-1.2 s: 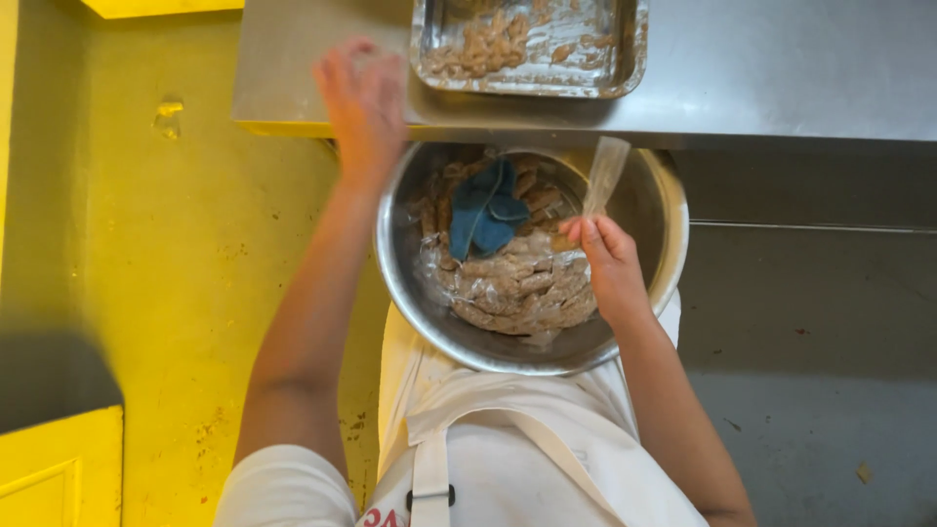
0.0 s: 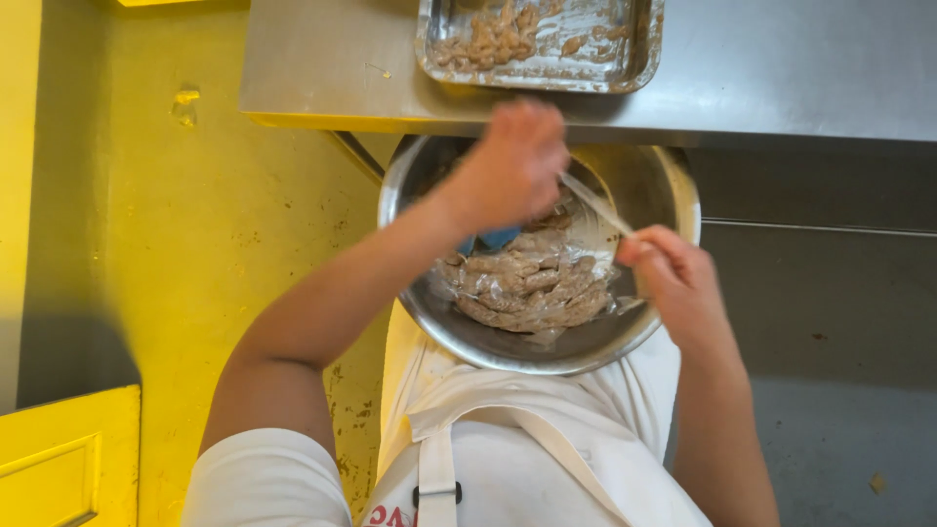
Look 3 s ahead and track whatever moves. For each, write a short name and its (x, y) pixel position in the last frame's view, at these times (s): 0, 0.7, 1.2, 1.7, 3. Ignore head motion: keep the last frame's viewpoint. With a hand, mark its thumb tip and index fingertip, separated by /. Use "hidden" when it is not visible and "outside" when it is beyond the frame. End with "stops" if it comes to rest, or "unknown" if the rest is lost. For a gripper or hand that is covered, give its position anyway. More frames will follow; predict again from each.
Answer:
small sausage in clear plastic casing: (621, 234) (546, 224) (551, 264) (542, 289) (513, 194)
blue cloth: (492, 236) (492, 236) (492, 236) (492, 236) (473, 231)
left hand: (538, 174)/(542, 160) (560, 254)/(568, 270) (550, 274)/(546, 261) (539, 292)/(537, 286) (477, 171)/(479, 168)
right hand: (640, 249)/(624, 261) (569, 226)/(562, 227) (558, 269)/(557, 265) (542, 287)/(548, 278) (528, 208)/(519, 217)

